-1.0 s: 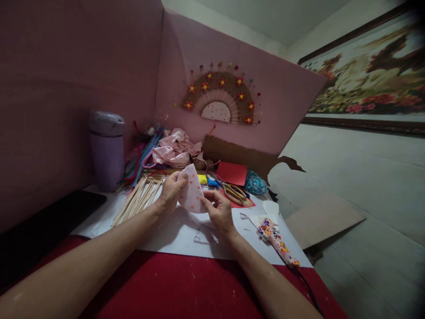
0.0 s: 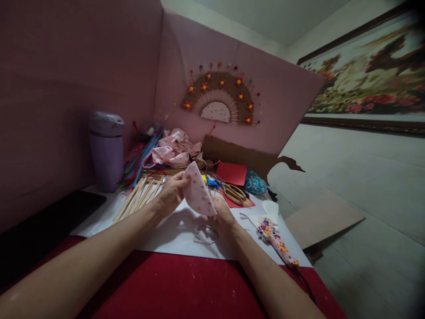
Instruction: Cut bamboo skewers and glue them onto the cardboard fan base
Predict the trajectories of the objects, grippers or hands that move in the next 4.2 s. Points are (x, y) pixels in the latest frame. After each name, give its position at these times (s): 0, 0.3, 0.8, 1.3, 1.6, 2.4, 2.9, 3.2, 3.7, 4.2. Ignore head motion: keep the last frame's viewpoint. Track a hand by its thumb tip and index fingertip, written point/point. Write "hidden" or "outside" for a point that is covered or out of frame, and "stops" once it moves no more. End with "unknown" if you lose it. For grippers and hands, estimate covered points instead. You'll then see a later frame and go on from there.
cardboard semicircle covered in pink dotted fabric: (198, 192) (204, 195) (208, 185) (211, 184) (209, 185) (207, 187) stops
left hand: (194, 176)/(194, 176) (198, 180)/(201, 177) (202, 183)/(201, 195) (202, 185)/(195, 190) (203, 189)/(201, 197) (205, 193)/(199, 197) (206, 193)/(195, 197) (206, 190)/(197, 197) (202, 186)/(196, 196) (203, 188)/(196, 196)
right hand: (204, 193)/(199, 199) (203, 195)/(197, 199) (212, 187)/(216, 194) (215, 187)/(220, 194) (213, 188)/(217, 195) (210, 190)/(216, 197) stops

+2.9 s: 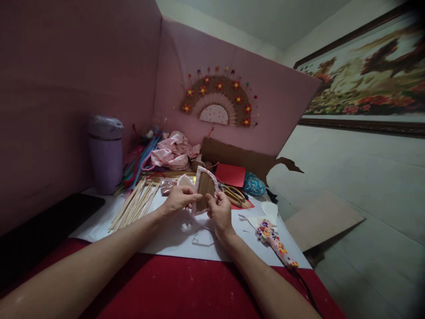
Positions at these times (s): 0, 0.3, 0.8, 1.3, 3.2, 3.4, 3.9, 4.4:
left hand: (204, 195)/(194, 199) (204, 191)/(195, 199) (200, 187)/(195, 198) (201, 190)/(195, 198) (203, 193)/(195, 196) (202, 196)/(196, 198) (195, 196)/(196, 199) (196, 188)/(193, 194)

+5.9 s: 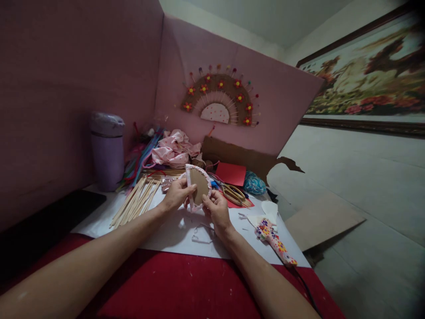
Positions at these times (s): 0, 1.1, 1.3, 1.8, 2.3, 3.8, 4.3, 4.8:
cardboard semicircle covered in pink dotted fabric: (198, 186) (196, 186) (196, 186) (212, 184) (217, 182) (212, 182) (210, 183) (200, 191)
left hand: (200, 186)/(196, 189) (197, 184)/(192, 189) (198, 184)/(192, 189) (207, 189)/(201, 198) (212, 204)/(207, 207) (207, 198)/(205, 207) (206, 191)/(201, 205) (195, 177)/(193, 189)
right hand: (202, 195)/(206, 197) (203, 194)/(206, 195) (204, 194)/(206, 196) (214, 188)/(214, 195) (219, 186)/(217, 193) (212, 189)/(210, 194) (211, 189)/(209, 195) (203, 195)/(200, 199)

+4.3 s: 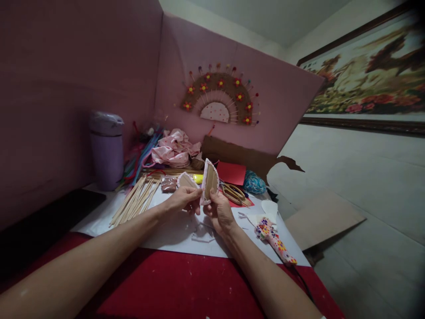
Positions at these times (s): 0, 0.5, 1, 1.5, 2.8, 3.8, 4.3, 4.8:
cardboard semicircle covered in pink dotted fabric: (209, 182) (200, 190) (197, 194) (196, 194) (196, 195) (196, 196) (195, 196) (201, 186)
left hand: (205, 190)/(200, 204) (195, 176)/(192, 188) (186, 168)/(187, 181) (183, 166)/(188, 181) (189, 173)/(186, 182) (187, 172)/(184, 184) (188, 173)/(184, 184) (203, 189)/(197, 195)
right hand: (210, 188)/(209, 194) (203, 194)/(200, 198) (199, 198)/(200, 200) (199, 198)/(200, 201) (198, 198)/(200, 199) (198, 198)/(199, 199) (198, 199)/(199, 200) (207, 190)/(205, 196)

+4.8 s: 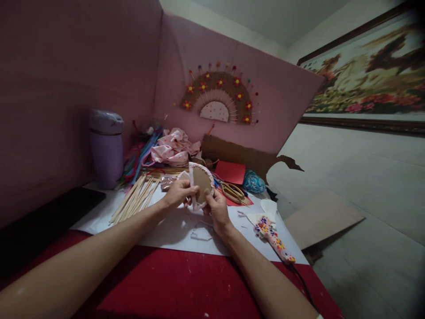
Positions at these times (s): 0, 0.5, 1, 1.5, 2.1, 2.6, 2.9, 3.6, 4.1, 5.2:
left hand: (203, 188)/(196, 194) (200, 185)/(195, 191) (200, 184)/(193, 190) (199, 186)/(193, 192) (200, 184)/(194, 191) (199, 184)/(194, 190) (199, 184)/(194, 190) (199, 185)/(195, 190) (202, 188)/(198, 194) (197, 182)/(193, 186)

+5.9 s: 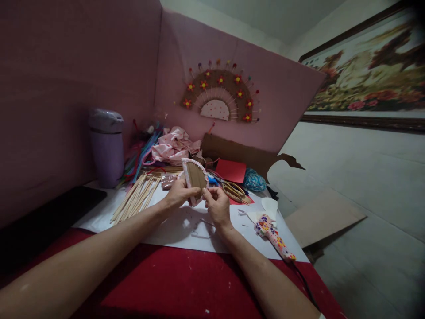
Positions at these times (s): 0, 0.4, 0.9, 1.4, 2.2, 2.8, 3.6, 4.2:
cardboard semicircle covered in pink dotted fabric: (195, 180) (195, 181) (194, 181) (195, 181) (200, 180) (195, 184) (195, 202) (195, 202)
right hand: (205, 188)/(206, 192) (205, 189)/(205, 197) (205, 189)/(203, 199) (205, 192)/(204, 194) (206, 194)/(206, 197) (216, 190)/(214, 188) (205, 188)/(207, 193) (203, 189)/(206, 196)

